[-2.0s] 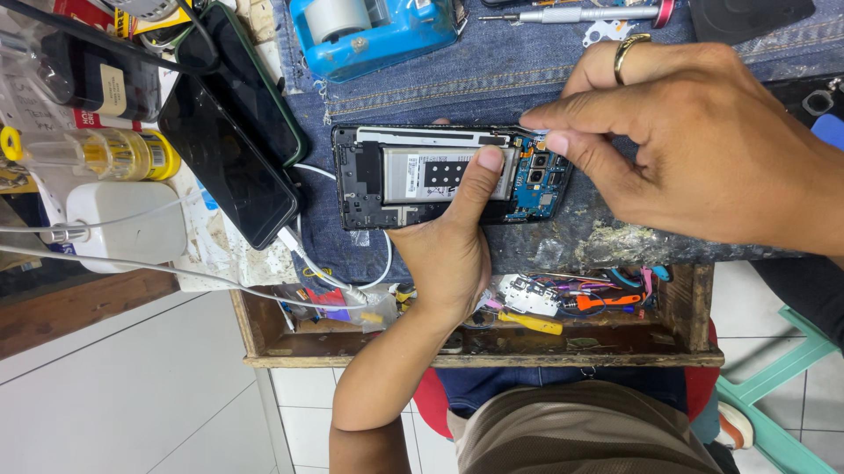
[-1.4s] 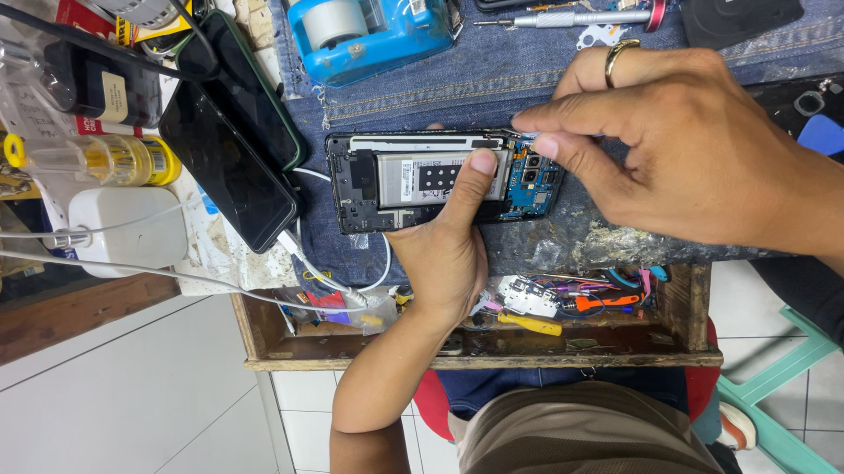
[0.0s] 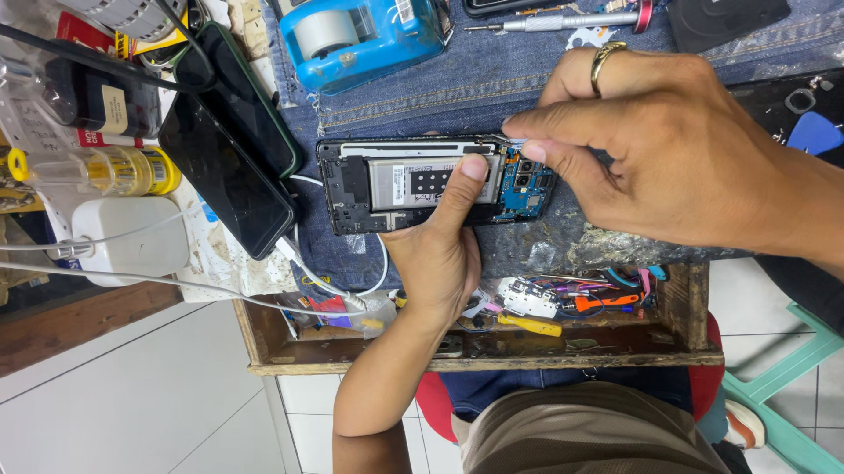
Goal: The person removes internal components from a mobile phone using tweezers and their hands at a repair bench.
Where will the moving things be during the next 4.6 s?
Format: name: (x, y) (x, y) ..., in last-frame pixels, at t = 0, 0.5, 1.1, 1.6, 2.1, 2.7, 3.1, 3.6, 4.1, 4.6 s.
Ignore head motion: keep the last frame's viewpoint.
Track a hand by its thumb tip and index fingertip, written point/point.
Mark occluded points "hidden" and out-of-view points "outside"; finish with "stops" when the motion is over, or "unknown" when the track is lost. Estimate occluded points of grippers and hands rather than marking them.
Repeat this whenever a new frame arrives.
blue-gray curved tweezers: (520, 141) (537, 155) (524, 146) (535, 139) (528, 143) (568, 137) (557, 136) (560, 139) (559, 150) (558, 159)
left hand: (477, 167)/(429, 137) (475, 170)/(428, 132) (473, 171)/(431, 133) (472, 170)/(425, 132) (474, 170)/(426, 131) (477, 167)/(426, 134) (471, 167)/(414, 128) (465, 168)/(422, 126) (467, 170)/(419, 121) (455, 166)/(415, 129)
right hand: (536, 158)/(512, 131) (570, 161)/(519, 135) (556, 147)/(511, 131) (550, 152)/(527, 130) (549, 157)/(525, 129) (537, 156)/(544, 128) (526, 156)/(539, 135) (522, 177)/(525, 107) (550, 143)/(528, 122) (527, 160)/(534, 141)

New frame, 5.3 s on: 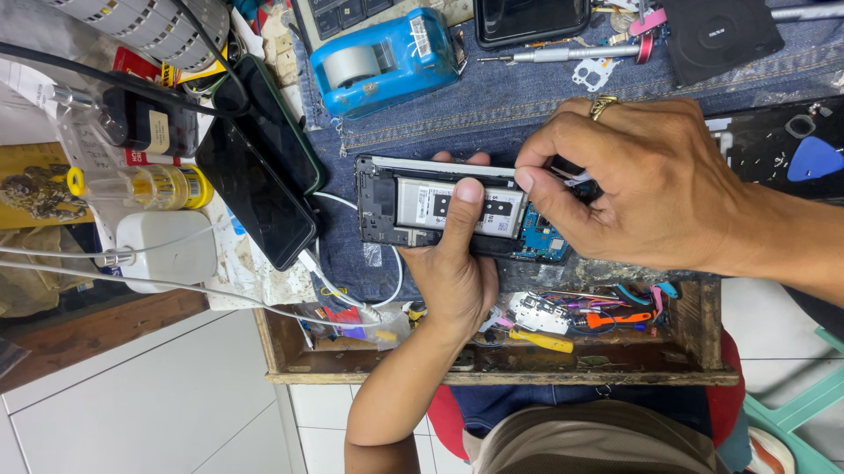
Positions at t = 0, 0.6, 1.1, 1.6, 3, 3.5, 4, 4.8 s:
opened phone with exposed battery and blue circuit board: (464, 208) (465, 211) (454, 187) (466, 186) (467, 209) stops
blue-gray curved tweezers: (575, 178) (583, 181) hidden hidden (596, 162) (603, 161) (602, 163) (595, 139)
left hand: (471, 188)/(435, 156) (474, 192)/(437, 164) (483, 178)/(457, 163) (490, 186)/(459, 163) (490, 193)/(434, 164) (492, 194)/(443, 166) stops
right hand: (527, 178)/(542, 171) (530, 189)/(538, 176) (503, 171)/(505, 157) (540, 201)/(539, 179) (548, 202)/(530, 166) (547, 199)/(528, 166) (550, 195)/(529, 167) (561, 164)/(528, 106)

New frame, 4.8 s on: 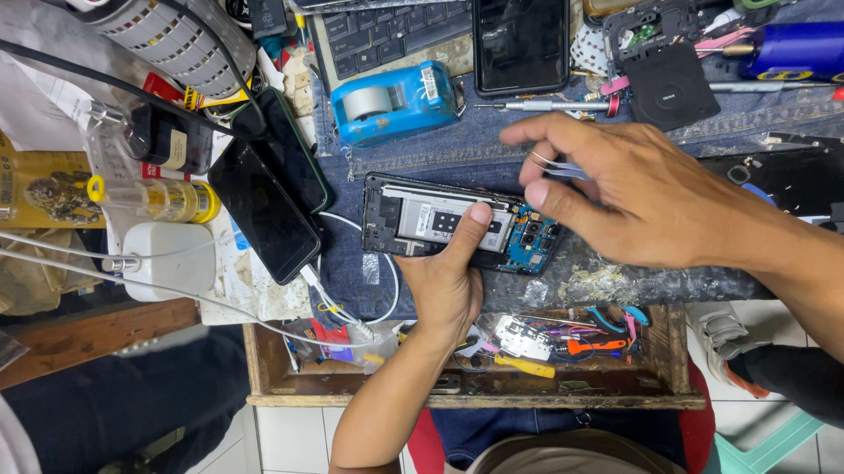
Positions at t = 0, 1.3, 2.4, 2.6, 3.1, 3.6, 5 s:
blue-gray curved tweezers: (564, 170) (574, 196) (563, 198) (561, 197) (564, 198) (560, 196) (548, 200)
right hand: (537, 188)/(511, 142) (540, 203)/(519, 188) (541, 210)/(520, 191) (539, 211)/(519, 189) (541, 209)/(522, 190) (539, 207)/(520, 188) (535, 214)/(531, 195)

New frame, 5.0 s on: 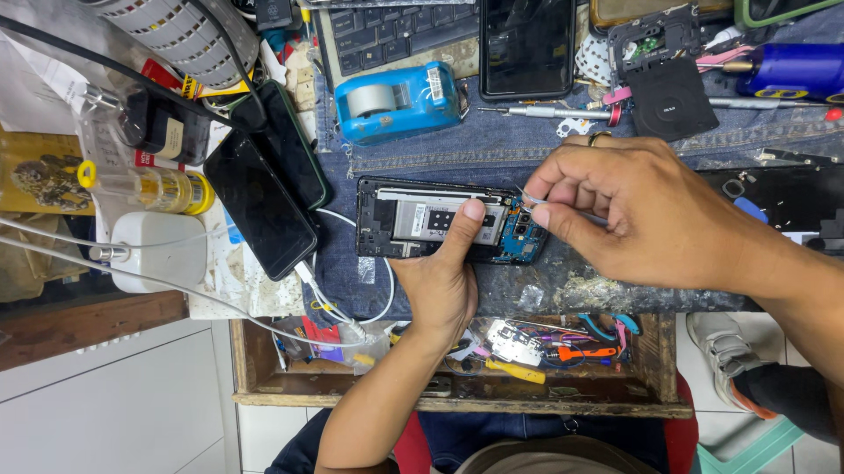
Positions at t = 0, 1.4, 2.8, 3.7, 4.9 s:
blue-gray curved tweezers: (551, 205) (574, 213) (567, 215) (570, 216) (545, 212)
left hand: (477, 208)/(429, 177) (483, 214)/(435, 183) (482, 212)/(434, 183) (484, 213)/(445, 189) (467, 218)/(433, 197)
right hand: (538, 220)/(535, 200) (542, 222)/(531, 196) (543, 227)/(530, 198) (538, 222)/(527, 199) (522, 224)/(512, 196)

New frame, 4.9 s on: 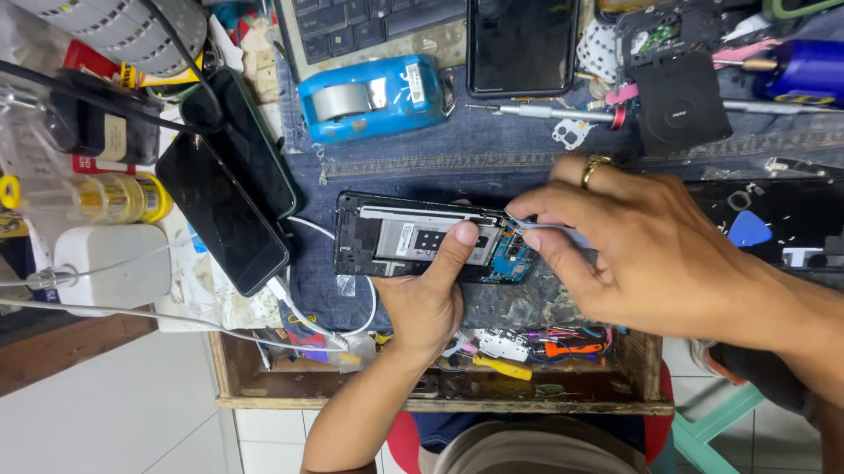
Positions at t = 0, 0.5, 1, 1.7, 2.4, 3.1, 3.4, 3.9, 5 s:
opened phone with exposed battery and blue circuit board: (437, 238) (457, 231) (445, 242) (447, 231) (440, 247) (442, 234) (448, 244) (453, 232) (448, 230)
blue-gray curved tweezers: (561, 233) (571, 232) (552, 232) (570, 198) (570, 242) (540, 215) (543, 233) (558, 224) (579, 210)
left hand: (471, 230)/(432, 204) (489, 228)/(433, 189) (478, 230)/(424, 188) (470, 223)/(418, 183) (471, 237)/(412, 189) (472, 217)/(431, 185) (477, 233)/(427, 192) (481, 226)/(435, 190) (463, 216)/(413, 174)
right hand: (534, 245)/(523, 212) (550, 241)/(542, 215) (545, 243)/(532, 216) (554, 213)/(546, 193) (545, 250)/(530, 224) (553, 225)/(532, 202) (555, 244)/(531, 218) (551, 238)/(530, 212) (552, 213)/(537, 194)

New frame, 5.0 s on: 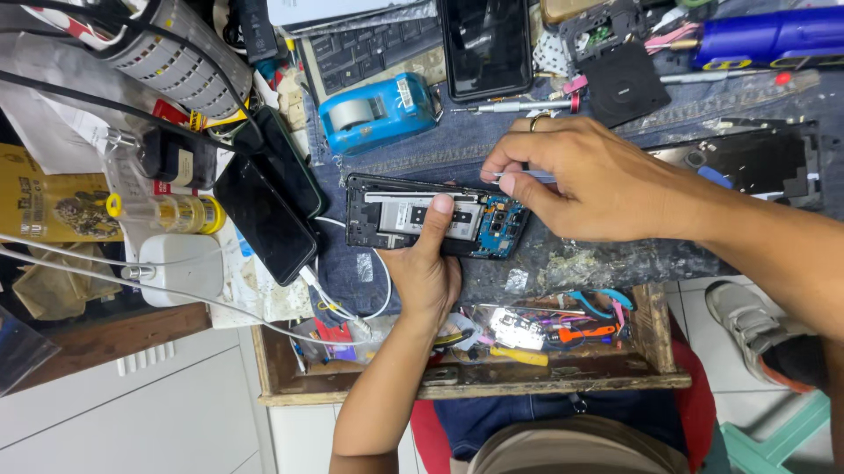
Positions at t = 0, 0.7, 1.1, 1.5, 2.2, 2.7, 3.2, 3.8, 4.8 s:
opened phone with exposed battery and blue circuit board: (437, 216) (433, 214) (437, 210) (435, 216) (462, 195) (437, 228) (444, 207) (452, 207) (440, 215)
blue-gray curved tweezers: (530, 175) (523, 165) (524, 164) (529, 172) (591, 165) (540, 196) (543, 162) (546, 162) (535, 186)
left hand: (445, 201)/(403, 175) (439, 198)/(398, 169) (463, 206)/(418, 169) (464, 212)/(424, 175) (495, 200)/(467, 168) (473, 233)/(444, 208) (466, 209)/(438, 178) (484, 208)/(452, 176) (470, 200)/(422, 164)
right hand: (507, 179)/(495, 168) (499, 207)/(491, 175) (505, 195)/(499, 185) (502, 209)/(497, 195) (541, 200)/(539, 192) (510, 233)/(507, 223) (513, 198)/(512, 187) (516, 206)/(510, 191) (518, 202)/(492, 182)

